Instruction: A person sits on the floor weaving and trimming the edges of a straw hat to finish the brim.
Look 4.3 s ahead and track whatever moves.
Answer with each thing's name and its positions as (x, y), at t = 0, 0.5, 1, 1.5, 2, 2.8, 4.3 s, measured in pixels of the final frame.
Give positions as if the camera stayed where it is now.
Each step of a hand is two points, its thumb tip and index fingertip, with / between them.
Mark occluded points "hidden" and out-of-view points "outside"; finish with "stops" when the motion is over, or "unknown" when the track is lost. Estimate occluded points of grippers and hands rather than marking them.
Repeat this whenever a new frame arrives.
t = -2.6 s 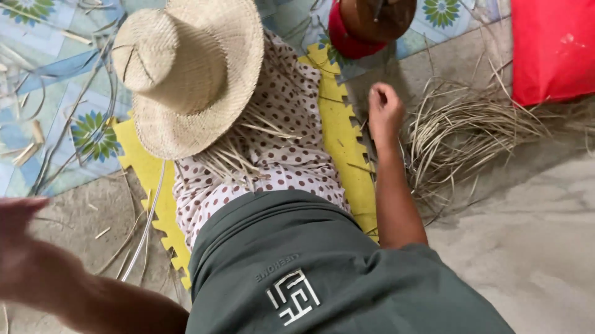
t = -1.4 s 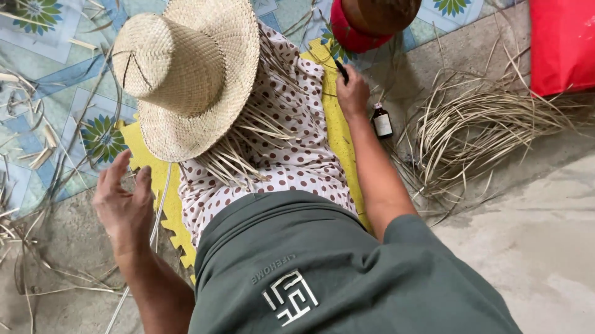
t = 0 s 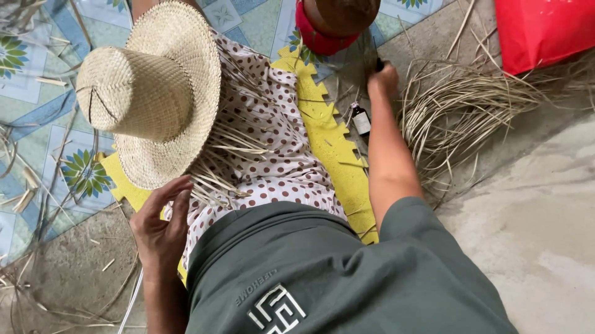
woven straw hat: (158, 95) (158, 95) (158, 95) (158, 95) (158, 95) (158, 95) (132, 110)
black-handled awl: (379, 65) (401, 74) (280, 122) (223, 178) (210, 205) (267, 125) (326, 92)
single long straw strip: hidden hidden hidden hidden hidden (189, 200) (242, 108)
left hand: (185, 193)/(186, 178) (194, 190)/(191, 176) (216, 170)/(212, 154) (191, 206)/(199, 193) (197, 207)/(202, 207) (179, 220)/(187, 217) (127, 181)/(134, 177)
right hand: (376, 69)/(380, 68) (393, 65)/(396, 61) (266, 139)/(260, 133) (217, 193)/(215, 195) (208, 200)/(207, 194) (251, 133)/(240, 129) (304, 88)/(303, 85)

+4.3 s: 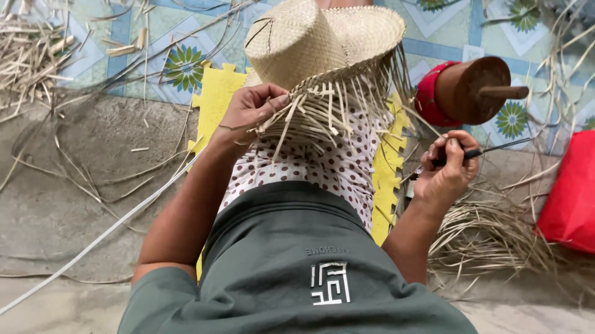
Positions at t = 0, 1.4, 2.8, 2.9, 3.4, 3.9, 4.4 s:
woven straw hat: (316, 51) (315, 79) (299, 59) (297, 55) (305, 54) (329, 66) (342, 46)
black-handled awl: (472, 153) (350, 148) (385, 79) (381, 82) (393, 99) (395, 110) (425, 88)
single long straw strip: (418, 119) (344, 131) (360, 129) (367, 131) (377, 152) (373, 154) (378, 138)
left hand: (287, 99)/(290, 100) (325, 120)/(333, 124) (254, 92)/(221, 61) (256, 90)/(225, 59) (279, 120)/(285, 122) (308, 132)/(303, 122) (257, 121)/(248, 122)
right hand: (456, 139)/(457, 136) (341, 135)/(335, 132) (373, 89)/(369, 87) (372, 90)/(371, 85) (368, 98)/(376, 85) (379, 104)/(376, 93) (414, 86)/(406, 81)

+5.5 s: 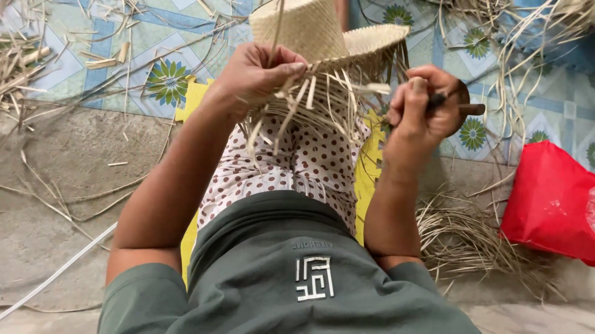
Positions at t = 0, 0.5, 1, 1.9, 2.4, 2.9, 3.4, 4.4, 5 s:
woven straw hat: (316, 42) (311, 46) (311, 41) (328, 83) (336, 87) (335, 99) (338, 101) (344, 106) (342, 106)
black-handled awl: (435, 99) (342, 121) (353, 112) (377, 91) (377, 115) hidden hidden hidden hidden
single long straw strip: (277, 35) (288, 36) (276, 24) outside (306, 22) (307, 52) hidden hidden hidden
left hand: (301, 70)/(302, 73) (301, 83)/(307, 82) (297, 79)/(304, 75) (312, 58)/(318, 52) (314, 97)/(328, 90) (318, 112)/(329, 108) (322, 134)/(334, 133) (328, 138)/(337, 138) (330, 141)/(338, 139)
right hand: (413, 80)/(411, 77) (323, 123)/(317, 111) (359, 118)/(353, 107) (377, 98)/(377, 78) (381, 126)/(378, 111) (372, 134)/(368, 120) (359, 133)/(362, 131) (368, 147)/(371, 145) (370, 144)/(367, 139)

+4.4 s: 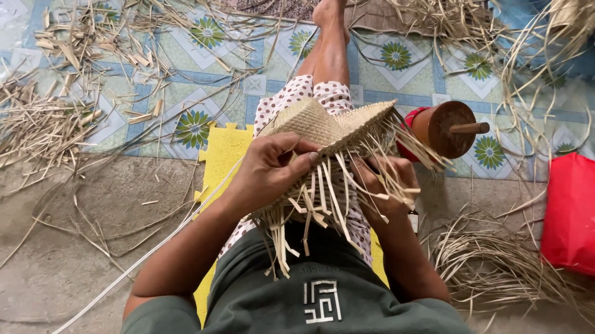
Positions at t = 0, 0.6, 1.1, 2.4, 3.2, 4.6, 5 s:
woven straw hat: (325, 132) (325, 132) (322, 134) (306, 143) (294, 146) (293, 135) (288, 126)
single long straw strip: hidden hidden (304, 108) (277, 116) (196, 104) (245, 107) (276, 145)
left hand: (314, 158)/(322, 158) (316, 161)/(324, 159) (310, 160)/(321, 159) (261, 131)/(268, 125) (175, 105)/(173, 98) (239, 146)/(267, 118) (251, 159)/(252, 150)
right hand: (352, 164)/(355, 162) (355, 162)/(352, 158) (354, 156)/(345, 155) (334, 159)/(346, 147) (330, 165)/(342, 143) (331, 169)/(331, 151) (378, 170)/(374, 163)

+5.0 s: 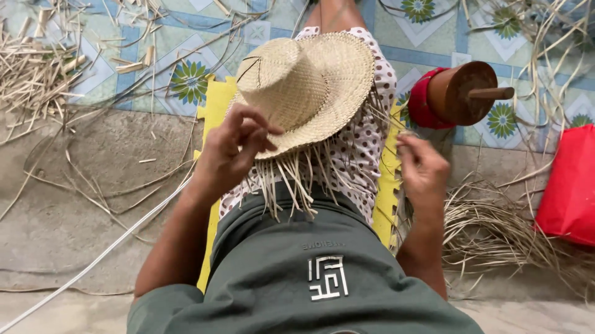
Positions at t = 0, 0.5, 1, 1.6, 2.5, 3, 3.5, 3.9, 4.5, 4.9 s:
woven straw hat: (302, 93) (302, 93) (302, 93) (302, 93) (276, 88) (266, 83) (266, 81) (264, 82) (265, 80) (269, 82)
single long straw strip: (294, 119) (321, 158) (312, 157) (300, 139) hidden hidden hidden hidden hidden (203, 156)
left hand: (262, 131)/(264, 121) (311, 169)/(316, 167) (276, 177)/(284, 178) (299, 149)/(303, 144) (258, 151)/(266, 146) (225, 135)/(227, 128) (230, 133)/(230, 126) (234, 135)/(234, 129) (241, 137)/(233, 132) (184, 125)/(184, 119)
right hand: (401, 149)/(398, 141) (338, 145)/(329, 141) (352, 135)/(347, 142) (295, 161)/(292, 168) (303, 153)/(300, 141) (290, 133)/(289, 127) (292, 131)/(285, 119) (290, 135)/(272, 131) (293, 132)/(270, 134) (289, 140)/(290, 140)

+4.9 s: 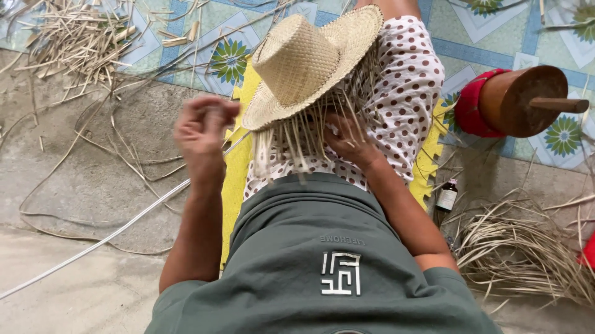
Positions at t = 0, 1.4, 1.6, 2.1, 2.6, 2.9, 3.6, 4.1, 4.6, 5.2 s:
single long straw strip: (237, 141) (268, 110) (240, 105) (220, 104) (219, 103) (212, 100) (234, 142) (226, 164) (195, 186) (195, 184)
left hand: (221, 108)/(222, 102) (278, 129)/(283, 124) (261, 123)/(264, 118) (250, 119)/(251, 116) (254, 121)/(256, 117) (193, 92)/(195, 88) (179, 232)/(69, 278) (291, 156)/(297, 146) (257, 133)/(259, 130) (259, 125)/(260, 122)
right hand: (323, 130)/(324, 130) (293, 145)/(281, 155) (297, 144)/(282, 154) (303, 141)/(288, 150) (299, 141)/(294, 151) (302, 155)/(301, 169) (310, 153)/(305, 154) (307, 152)/(298, 156) (329, 132)/(330, 122) (312, 124)/(310, 114)

